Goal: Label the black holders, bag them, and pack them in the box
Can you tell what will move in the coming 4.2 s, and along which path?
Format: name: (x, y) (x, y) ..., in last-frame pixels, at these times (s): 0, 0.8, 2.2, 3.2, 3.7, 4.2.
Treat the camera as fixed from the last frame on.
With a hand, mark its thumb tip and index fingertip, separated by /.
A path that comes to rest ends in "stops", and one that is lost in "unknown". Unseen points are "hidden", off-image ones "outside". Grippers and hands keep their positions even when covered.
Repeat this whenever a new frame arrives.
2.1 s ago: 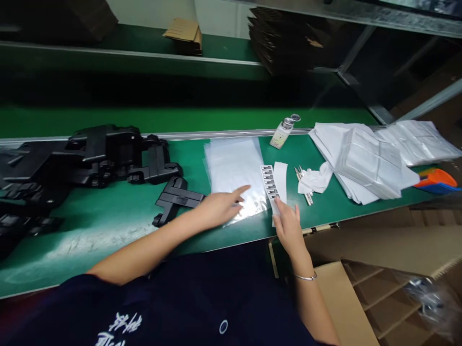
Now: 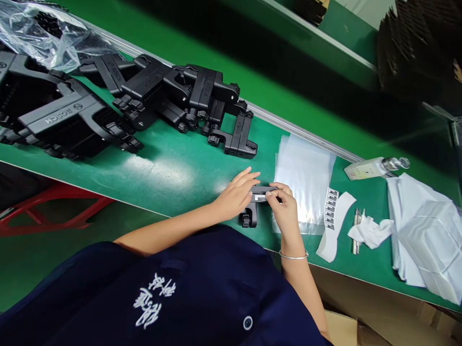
black plastic holder: (255, 197) (259, 198) (351, 238) (309, 278) (297, 209) hidden
clear plastic bag: (304, 185) (304, 185) (286, 203) (301, 193) (289, 199) (311, 240)
left hand: (248, 192)/(260, 185) (252, 206)/(258, 200) (281, 257)/(297, 246) (295, 207)/(290, 208) (317, 247)/(308, 245) (319, 259)/(330, 255)
right hand: (268, 193)/(267, 201) (273, 205)/(272, 188) (364, 258)/(348, 235) (327, 282)/(324, 258) (310, 236)/(312, 221) unknown

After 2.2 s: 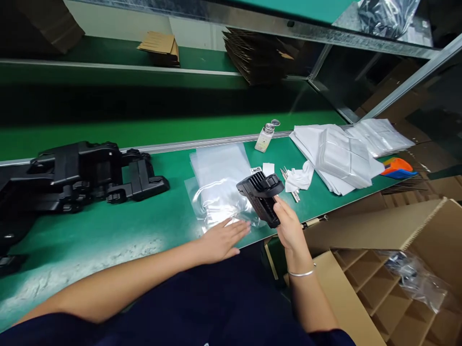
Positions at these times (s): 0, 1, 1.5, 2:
black plastic holder: (261, 195) (253, 249) (220, 202) hidden
clear plastic bag: (220, 202) (220, 188) (212, 198) (222, 220)
left hand: (242, 249)/(252, 229) (217, 202)/(217, 205) (240, 221)/(238, 224) (226, 231)/(235, 221)
right hand: (274, 202)/(268, 193) (266, 241)/(260, 223) (242, 215)/(238, 203) unknown

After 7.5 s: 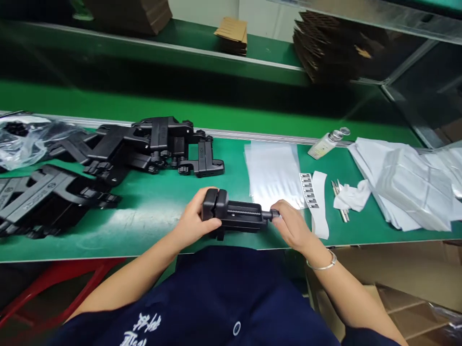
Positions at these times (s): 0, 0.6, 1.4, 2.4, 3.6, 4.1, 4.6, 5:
black plastic holder: (236, 213) (240, 205) (232, 193) (258, 215) (232, 213) (230, 202) (225, 200) (226, 201)
left hand: (223, 219)/(220, 193) (228, 209)/(220, 188) (207, 171)/(220, 177) (250, 190)/(255, 180) (234, 181)/(250, 188) (232, 181)/(227, 176) (229, 173)/(243, 181) (232, 173)/(247, 181)
right hand: (273, 215)/(269, 216) (267, 208)/(265, 210) (264, 208)/(255, 200) (270, 205)/(253, 198) (241, 229)/(246, 210) (335, 205)/(328, 204) (319, 206)/(316, 200) (313, 205)/(310, 198)

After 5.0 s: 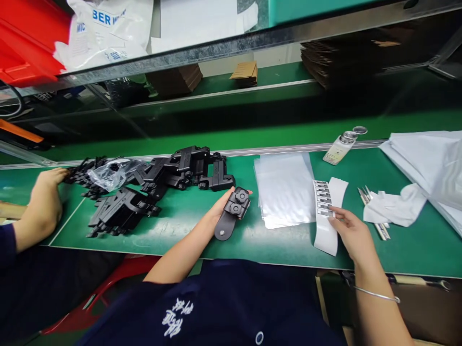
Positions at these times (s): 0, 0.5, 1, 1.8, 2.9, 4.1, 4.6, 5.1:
black plastic holder: (233, 211) (236, 212) (226, 204) (207, 207) (217, 211) (222, 221) (218, 208) (229, 206)
white strip of barcode labels: (327, 211) (333, 204) stops
left hand: (237, 185)/(252, 192) (239, 183)/(255, 189) (218, 184)/(232, 185) (192, 188)/(211, 183) (200, 191)/(220, 187) (216, 195)/(234, 196) (212, 183)/(234, 185) (220, 181)/(234, 185)
right hand: (329, 217)/(329, 209) (318, 217)/(314, 208) (231, 214)/(229, 204) (205, 204)/(211, 207) (226, 217)/(226, 213) (223, 233)/(220, 224) unknown

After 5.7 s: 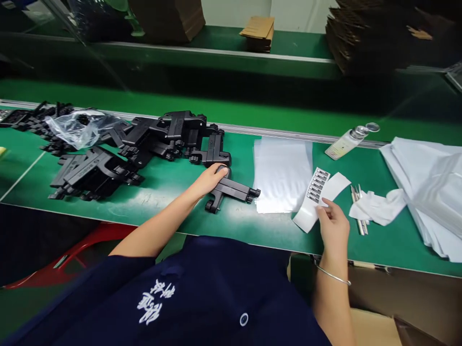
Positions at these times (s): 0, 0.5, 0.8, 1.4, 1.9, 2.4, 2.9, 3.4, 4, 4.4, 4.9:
black plastic holder: (230, 189) (240, 197) (229, 193) (229, 193) (229, 193) (233, 202) stops
white strip of barcode labels: (318, 196) (320, 200) (315, 203) (321, 216) (320, 197) (336, 202) stops
small barcode label: hidden hidden (314, 205) (322, 218) (278, 210) (238, 203) stops
left hand: (227, 169)/(228, 168) (240, 183)/(244, 175) (307, 211)/(315, 195) (321, 217)/(321, 213) (262, 194)/(270, 182) (228, 196)/(237, 188) (228, 198)/(238, 189) (228, 198)/(238, 189) (227, 198)/(238, 189) (227, 197)/(236, 187) (227, 209)/(235, 205)
right hand: (318, 207)/(322, 200) (321, 212)/(321, 206) (316, 216)/(314, 209) (327, 225)/(326, 223) (315, 222)/(331, 209) (245, 198)/(246, 205) (244, 197)/(244, 204) (243, 197)/(244, 204) (243, 197)/(245, 204) (243, 198)/(244, 204) (255, 194)/(253, 192)

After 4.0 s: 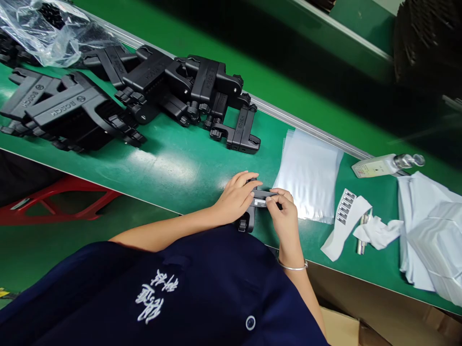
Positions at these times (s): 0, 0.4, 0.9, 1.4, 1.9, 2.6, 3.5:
black plastic holder: (254, 201) (255, 200) (260, 202) (261, 202) (256, 202) (365, 239) (349, 239)
small barcode label: (261, 203) (259, 202) (260, 202) (260, 203) (259, 204) (366, 248) (344, 248)
clear plastic bag: (309, 177) (309, 177) (309, 177) (309, 177) (309, 177) (304, 181) (292, 194)
left hand: (249, 193)/(261, 186) (249, 193)/(260, 184) (249, 207)/(256, 203) (262, 216)/(267, 206) (233, 187)/(242, 178) (293, 191)/(288, 194) (275, 231)/(285, 228)
right hand: (268, 198)/(267, 206) (268, 199)/(267, 206) (283, 199)/(280, 195) (275, 206)/(275, 189) (266, 210)/(261, 195) (356, 258)/(375, 252) (340, 255)/(360, 252)

